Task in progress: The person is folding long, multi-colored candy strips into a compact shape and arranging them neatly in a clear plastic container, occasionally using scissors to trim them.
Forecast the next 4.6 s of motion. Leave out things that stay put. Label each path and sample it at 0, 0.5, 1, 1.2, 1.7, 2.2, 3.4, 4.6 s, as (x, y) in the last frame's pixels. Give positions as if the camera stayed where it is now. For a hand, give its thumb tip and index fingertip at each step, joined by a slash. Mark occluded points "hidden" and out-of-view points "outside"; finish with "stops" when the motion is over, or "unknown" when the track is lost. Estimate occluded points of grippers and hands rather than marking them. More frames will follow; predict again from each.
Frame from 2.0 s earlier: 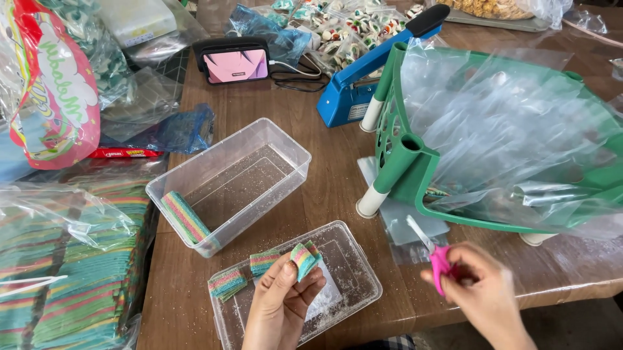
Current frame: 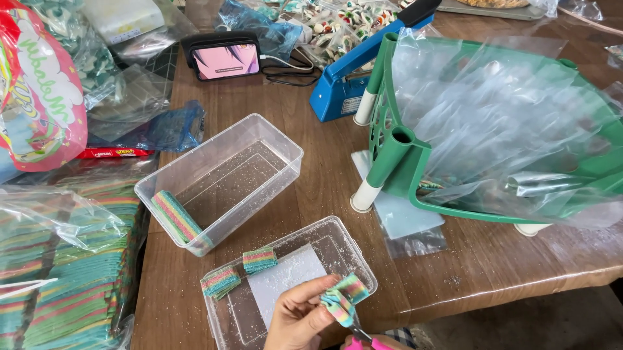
pink-handled scissors: hidden hidden (409, 329) (434, 271) (423, 277) stops
blue-edged rainbow candy strip: (344, 297) (351, 324) (355, 321) (336, 309) (312, 310) (292, 246) hidden hidden
green-edged rainbow candy strip: hidden hidden hidden hidden hidden hidden (161, 201) (295, 277)
left hand: (332, 314)/(336, 277) (347, 339)/(351, 309) (364, 331)/(354, 313) (336, 311)/(329, 299) (316, 328)/(302, 302) (228, 311)/(212, 296) (182, 296)/(177, 285) (288, 279)/(285, 265)

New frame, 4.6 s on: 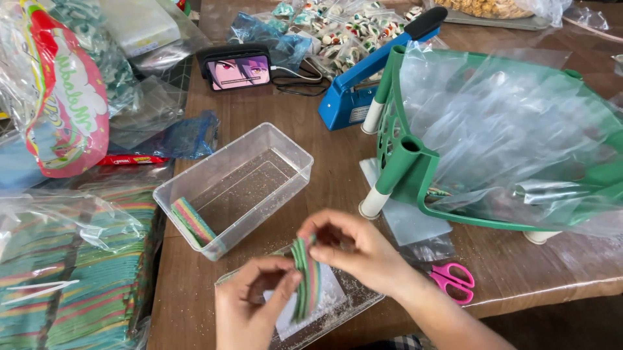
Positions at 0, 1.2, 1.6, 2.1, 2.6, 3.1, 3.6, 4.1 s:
green-edged rainbow candy strip: (308, 277) (351, 308) (357, 313) (376, 287) (369, 268) (372, 299) (378, 315) (381, 330)
left hand: (300, 279)/(298, 266) (346, 315)/(341, 309) (354, 318)/(347, 310) (372, 319)/(350, 282) (350, 305)/(339, 285) (359, 317)/(358, 309) (363, 325)/(361, 318) (365, 335)/(366, 321)
right hand: (310, 253)/(303, 242) (351, 305)/(358, 301) (353, 310)/(350, 306) (398, 267)/(399, 265) (401, 243)/(402, 237) (391, 295)/(396, 294) (399, 316)/(399, 314) (378, 345)/(402, 326)

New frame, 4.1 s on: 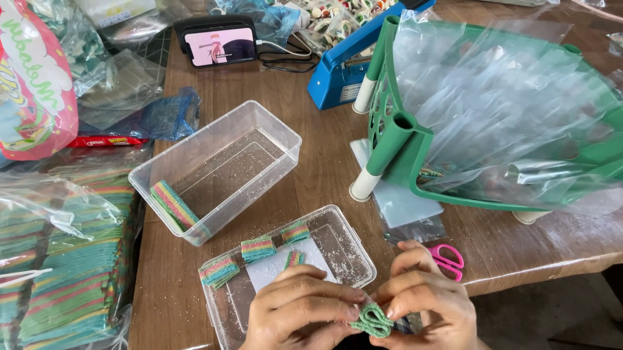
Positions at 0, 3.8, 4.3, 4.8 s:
green-edged rainbow candy strip: (373, 320) (346, 288) (356, 314) (349, 307)
left hand: (356, 327)/(357, 311) (336, 305)/(345, 272) (349, 328)/(361, 293) outside

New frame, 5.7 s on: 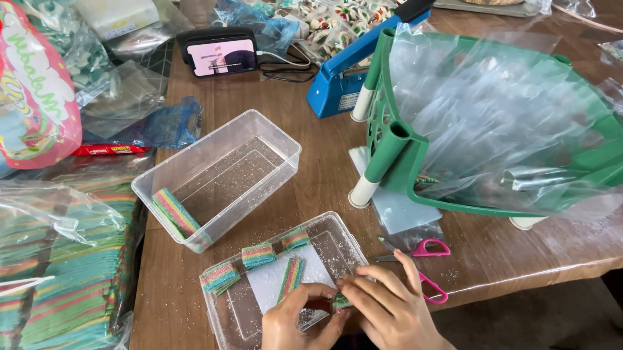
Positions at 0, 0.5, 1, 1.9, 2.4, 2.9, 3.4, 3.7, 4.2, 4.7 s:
green-edged rainbow candy strip: (341, 300) (313, 289) (295, 237) (291, 239) (291, 241) (298, 237) stops
green rainbow candy strip: hidden hidden hidden hidden hidden hidden hidden hidden (157, 198) (163, 184)
left hand: (346, 310)/(334, 293) (322, 299)/(293, 274) (231, 285)/(187, 257) (222, 280)/(206, 265) (217, 278)/(213, 268) (247, 263)/(257, 253) (248, 266)/(261, 251) (164, 276)/(155, 271) (166, 270)/(155, 262) (163, 273)/(161, 268)
right hand: (361, 295)/(345, 286) (338, 281)/(318, 276) (301, 254)/(287, 231) (311, 236)/(285, 213) (300, 249)/(280, 235) (309, 253)/(284, 221) (302, 256)/(284, 223) (220, 198)/(212, 192) (154, 194)/(173, 207) (170, 187)/(158, 166)

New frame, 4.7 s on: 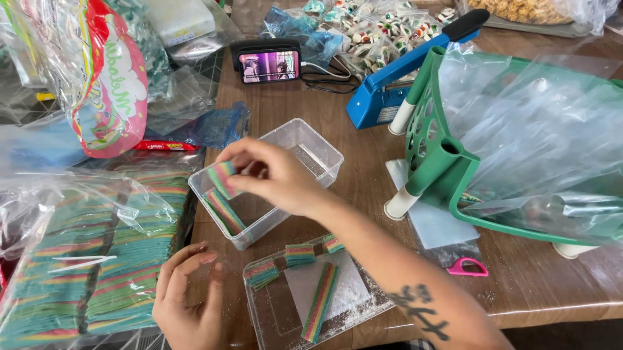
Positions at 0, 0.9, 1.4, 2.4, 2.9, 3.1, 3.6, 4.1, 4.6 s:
green rainbow candy strip: (224, 180) (344, 274) (366, 293) (374, 251) (374, 267) (378, 278) (377, 292) (388, 310) (355, 287)
left hand: (216, 262)/(215, 256) (349, 285)/(335, 275) (366, 307)/(357, 287) (355, 282)/(340, 257) (365, 295)/(364, 279) (367, 298)/(363, 281) (369, 301)/(364, 285) (387, 317)/(385, 287) (358, 296)/(354, 277)
right hand: (230, 183)/(222, 163) (357, 274)/(350, 261) (371, 290)/(361, 280) (412, 236)/(416, 227) (389, 270)/(395, 260) (387, 282)/(393, 272) (388, 296)/(390, 286) (386, 313)/(398, 298) (469, 280)/(464, 253)

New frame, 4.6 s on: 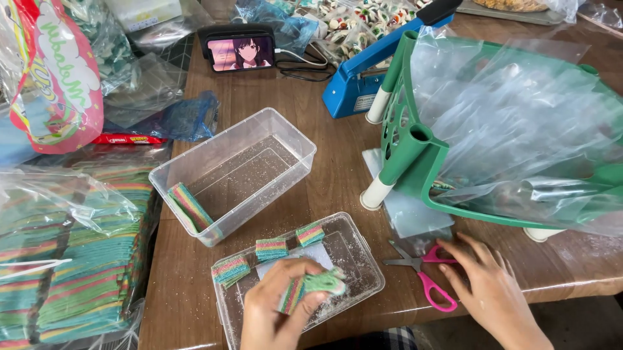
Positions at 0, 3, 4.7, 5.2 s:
pink-handled scissors: (424, 268) (363, 324) hidden (436, 255)
green rainbow candy strip: (324, 283) (307, 257) (378, 341) (329, 277)
left hand: (327, 292)/(324, 272) (297, 275)/(307, 244) outside/(385, 336) (330, 286)/(315, 268)
right hand: (444, 268)/(439, 241) (358, 317)/(358, 329) outside/(388, 349) (450, 276)/(456, 257)

